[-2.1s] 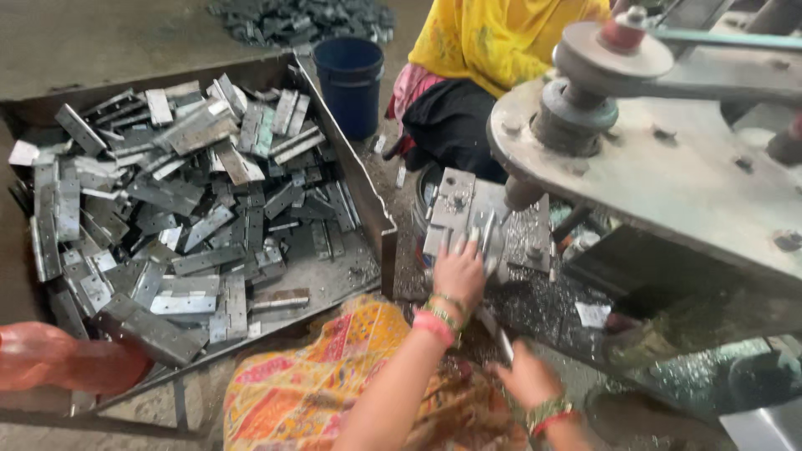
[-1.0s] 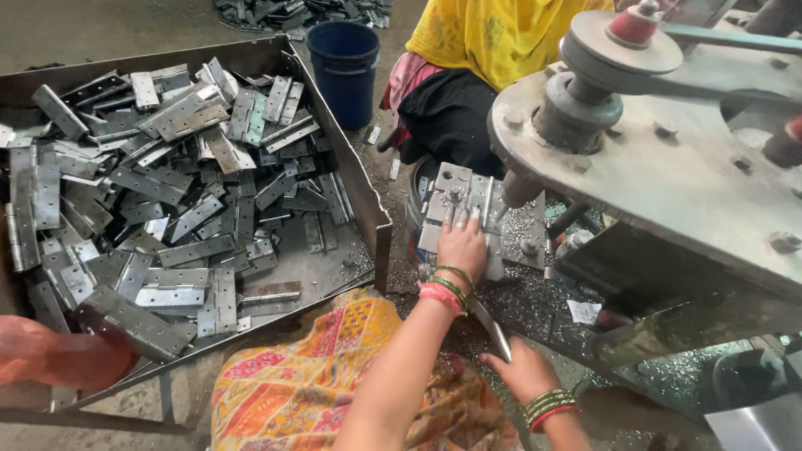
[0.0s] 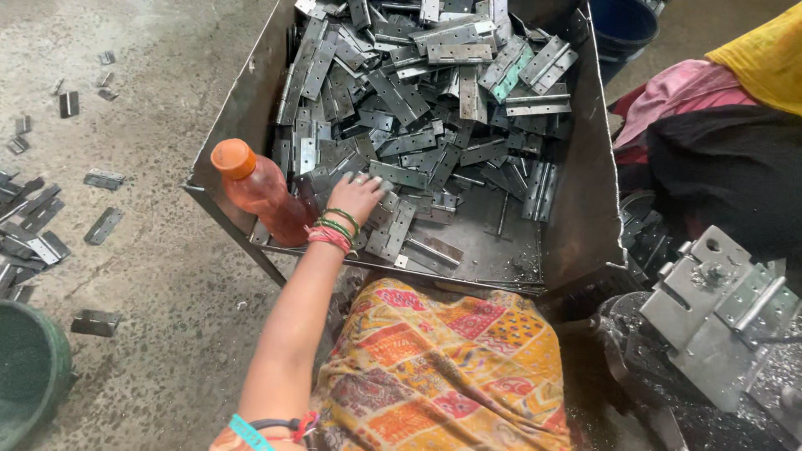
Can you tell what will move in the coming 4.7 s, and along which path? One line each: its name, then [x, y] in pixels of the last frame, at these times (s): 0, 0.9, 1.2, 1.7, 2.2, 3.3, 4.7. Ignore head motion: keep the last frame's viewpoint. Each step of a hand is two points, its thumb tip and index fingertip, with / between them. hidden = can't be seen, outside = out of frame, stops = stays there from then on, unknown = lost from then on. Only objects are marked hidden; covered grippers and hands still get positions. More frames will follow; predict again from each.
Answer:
metal drill press lever: [665, 423] [670, 424] [682, 430] [626, 430] [619, 431] [619, 432] [681, 433]
steel hinge: [355, 200] [697, 320] [740, 349] [734, 337] [741, 333] [749, 307] [707, 327]
left hand: [373, 197]/[385, 188] [645, 348]/[653, 345] [687, 375]/[714, 364] [687, 366]/[689, 351] [692, 355]/[691, 346] [705, 336]/[706, 320] [696, 347]/[715, 329]

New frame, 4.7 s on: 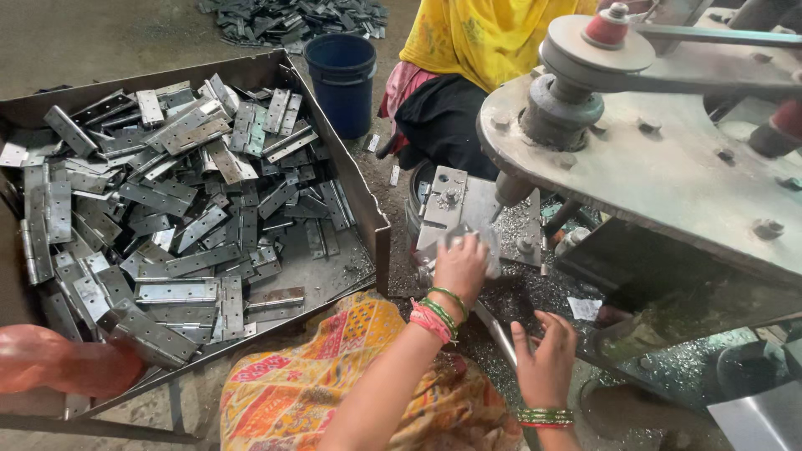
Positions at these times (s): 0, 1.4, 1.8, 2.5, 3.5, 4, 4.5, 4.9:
metal drill press lever: [496, 332] [489, 349] [489, 349] [495, 326] hidden hidden [489, 325] [486, 324]
steel hinge: [466, 248] [480, 232] [482, 212] [487, 202] [477, 206] stops
steel hinge: [203, 257] [203, 257] [203, 257] [203, 257] [203, 257] [191, 268] [320, 233] [470, 254]
left hand: [475, 265]/[479, 245] [474, 264]/[472, 257] [479, 254]/[477, 245] [484, 233]/[481, 227] [203, 268]/[201, 254] [196, 262]/[196, 260] [302, 236]/[295, 217] [475, 276]/[457, 256]
right hand: [512, 327]/[540, 315] [481, 377]/[504, 367] [480, 380]/[504, 370] [491, 361]/[517, 353] unknown

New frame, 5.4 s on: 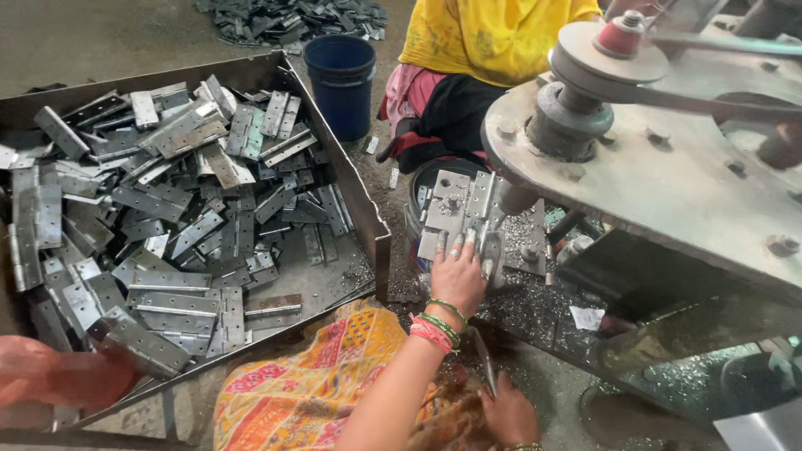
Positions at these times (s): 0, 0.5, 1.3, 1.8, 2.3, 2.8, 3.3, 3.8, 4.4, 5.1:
metal drill press lever: [485, 360] [487, 359] [497, 332] [488, 325] [496, 339] [496, 339] [483, 342] [484, 345] [490, 337] [506, 330]
steel hinge: [480, 248] [480, 231] [482, 203] [476, 226] [491, 244] [479, 254] [476, 236] [478, 222] [482, 213] [483, 203]
left hand: [480, 274]/[472, 254] [478, 257]/[472, 242] [478, 239]/[476, 234] [474, 267]/[470, 262] [497, 261]/[491, 260] [482, 284]/[467, 264] [473, 269]/[467, 255] [470, 257]/[468, 247] [475, 250]/[474, 241] [400, 278]/[393, 257]
right hand: [482, 389]/[503, 376] [482, 388]/[504, 375] [492, 368]/[517, 364] [495, 342]/[515, 343] [516, 329]/[535, 317] [514, 330]/[530, 320] [474, 381]/[503, 359] [476, 381]/[498, 374] [483, 366]/[509, 358] [515, 351]/[535, 334]

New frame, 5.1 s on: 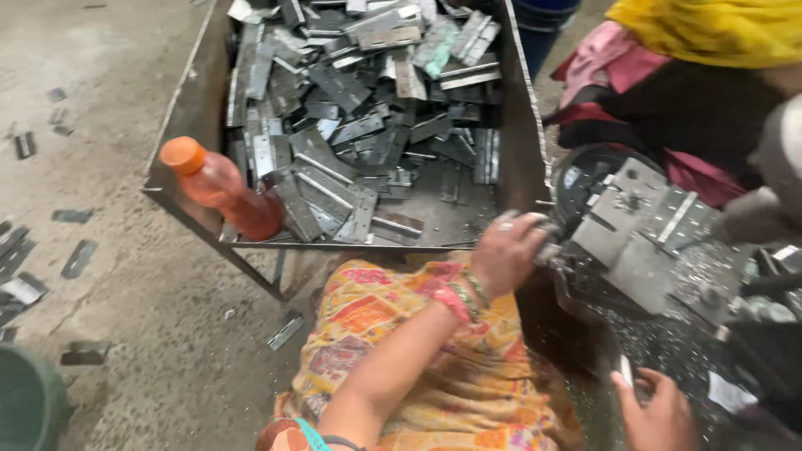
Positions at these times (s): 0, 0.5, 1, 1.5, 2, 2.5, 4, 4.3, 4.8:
metal drill press lever: [619, 357] [616, 353] [610, 351] [611, 364] [615, 349] [614, 352] [583, 364] [594, 357] [586, 363]
steel hinge: [358, 215] [352, 220] [355, 215] [374, 209] [603, 220] [641, 267] [655, 240] [662, 222] [665, 212]
left hand: [543, 255]/[545, 232] [373, 225]/[368, 216] [372, 216]/[383, 208] [378, 202]/[375, 206] [593, 270]/[606, 232] [626, 296]/[624, 266] [627, 269]/[627, 254] [640, 258]/[637, 248] [636, 247]/[635, 239]
right hand: [619, 382]/[649, 377] [625, 380]/[662, 379] [620, 384]/[648, 384] [611, 388]/[636, 382] [609, 365]/[630, 361] [589, 363]/[626, 372] [558, 389]/[583, 392] [570, 382]/[600, 388] [568, 387]/[597, 394]

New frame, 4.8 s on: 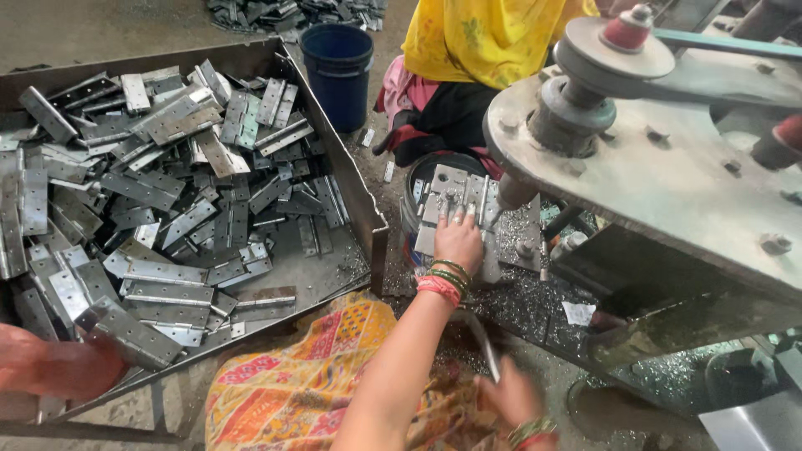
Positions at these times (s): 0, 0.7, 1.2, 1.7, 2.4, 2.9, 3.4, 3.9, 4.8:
metal drill press lever: [485, 348] [494, 334] [488, 334] [486, 347] [489, 342] [484, 351] [484, 343] [488, 340] [492, 330]
steel hinge: [481, 203] [486, 265] [467, 238] [482, 247] [483, 225] [481, 225] [485, 208] [485, 193] [479, 205]
left hand: [475, 238]/[473, 231] [479, 293]/[479, 285] [466, 252]/[459, 235] [479, 276]/[474, 252] [477, 251]/[474, 240] [473, 260]/[472, 250] [480, 254]/[477, 243] [478, 236]/[475, 230] [341, 291]/[342, 269]
right hand: [480, 377]/[504, 370] [510, 332]/[530, 323] [504, 333]/[522, 323] [483, 370]/[506, 352] [482, 375]/[506, 369] [475, 384]/[497, 373] [476, 381]/[499, 376] [477, 375]/[503, 372] [511, 354]/[529, 337]

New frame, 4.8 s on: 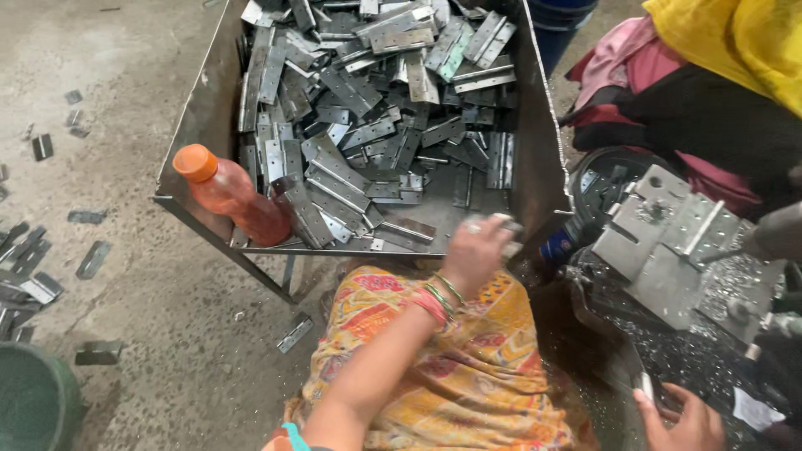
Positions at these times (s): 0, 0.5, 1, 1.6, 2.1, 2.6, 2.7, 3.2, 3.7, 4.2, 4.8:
metal drill press lever: [627, 363] [630, 370] [634, 377] [631, 373] [619, 367] [624, 364] [610, 370] [623, 366] [607, 373] [595, 376] [586, 380]
steel hinge: [697, 228] [697, 228] [697, 228] [697, 228] [697, 228] [730, 201] [728, 199] hidden hidden hidden hidden
steel hinge: [335, 165] [340, 164] [402, 172] [660, 282] [665, 262] [678, 247] [675, 249] [681, 242] [678, 238] [681, 236] [680, 223]
left hand: [496, 252]/[506, 232] [365, 170]/[374, 162] [391, 173]/[400, 155] [668, 331]/[642, 282] [677, 294]/[656, 266] [662, 277]/[659, 265] [664, 271]/[660, 259] [661, 282]/[655, 275] [661, 273]/[659, 265] [663, 273]/[658, 266] [659, 254]/[654, 252]

